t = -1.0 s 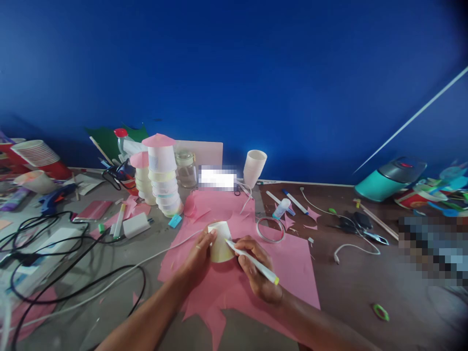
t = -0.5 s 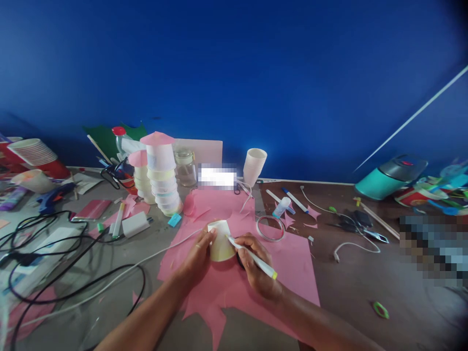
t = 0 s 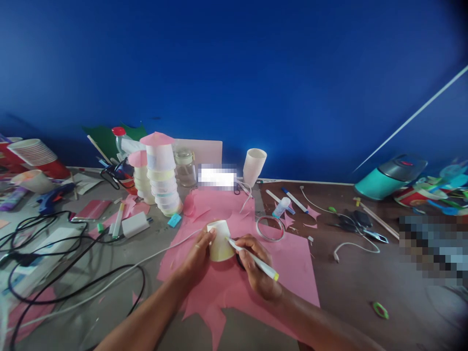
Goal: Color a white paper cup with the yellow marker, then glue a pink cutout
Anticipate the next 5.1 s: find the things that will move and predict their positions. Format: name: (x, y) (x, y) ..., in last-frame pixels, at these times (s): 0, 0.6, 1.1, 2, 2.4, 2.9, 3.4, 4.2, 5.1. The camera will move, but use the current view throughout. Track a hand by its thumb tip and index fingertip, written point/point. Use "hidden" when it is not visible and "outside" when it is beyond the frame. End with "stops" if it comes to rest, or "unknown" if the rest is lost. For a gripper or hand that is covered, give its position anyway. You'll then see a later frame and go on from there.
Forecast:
right hand: (241, 249)/(235, 250) (241, 251)/(234, 252) (238, 250)/(232, 250) (240, 256)/(233, 256) (241, 258)/(235, 258) (237, 261)/(232, 256) (241, 256)/(236, 256) (241, 255)/(235, 259) (244, 250)/(238, 253)

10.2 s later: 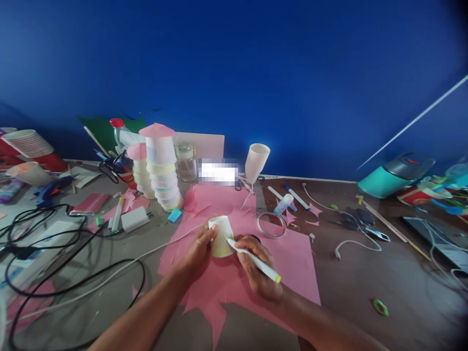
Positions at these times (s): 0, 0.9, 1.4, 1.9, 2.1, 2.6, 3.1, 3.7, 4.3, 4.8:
white marker with yellow end: (254, 259) (252, 260) (255, 262) (252, 267) (252, 265) (252, 264) (256, 260) (257, 259) (259, 248) (248, 249)
left hand: (220, 225)/(226, 221) (221, 224)/(227, 224) (220, 224)/(225, 225) (220, 224)/(225, 222) (220, 224)/(226, 221) (220, 224)/(225, 222) (220, 223)/(225, 221) (220, 223)/(225, 222) (217, 224)/(224, 225) (213, 235)/(217, 227)
right hand: (242, 251)/(236, 251) (240, 252)/(232, 250) (243, 255)/(235, 254) (240, 259)/(231, 259) (239, 257)/(230, 257) (238, 255)/(230, 253) (244, 252)/(237, 251) (243, 250)/(237, 249) (249, 242)/(244, 228) (234, 247)/(238, 227)

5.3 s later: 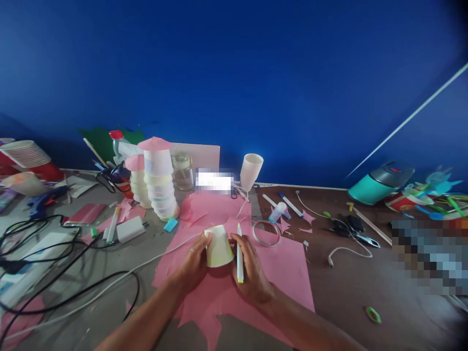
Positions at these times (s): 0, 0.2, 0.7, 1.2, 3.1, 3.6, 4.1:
right hand: (235, 256)/(229, 236) (236, 259)/(227, 243) (246, 249)/(234, 239) (240, 252)/(233, 237) (235, 254)/(227, 237) (235, 254)/(227, 240) (236, 245)/(232, 235)

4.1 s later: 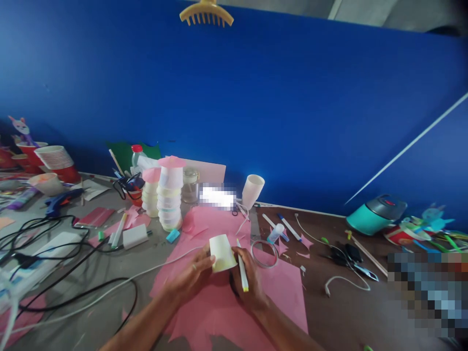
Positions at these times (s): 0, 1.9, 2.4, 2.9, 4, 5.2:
white marker with yellow end: (242, 270) hidden hidden hidden (236, 280) (241, 269)
left hand: (218, 256)/(229, 243) (227, 281)/(219, 232) (230, 280)/(215, 233) (229, 287)/(212, 233) (217, 261)/(224, 240) (229, 271)/(223, 237)

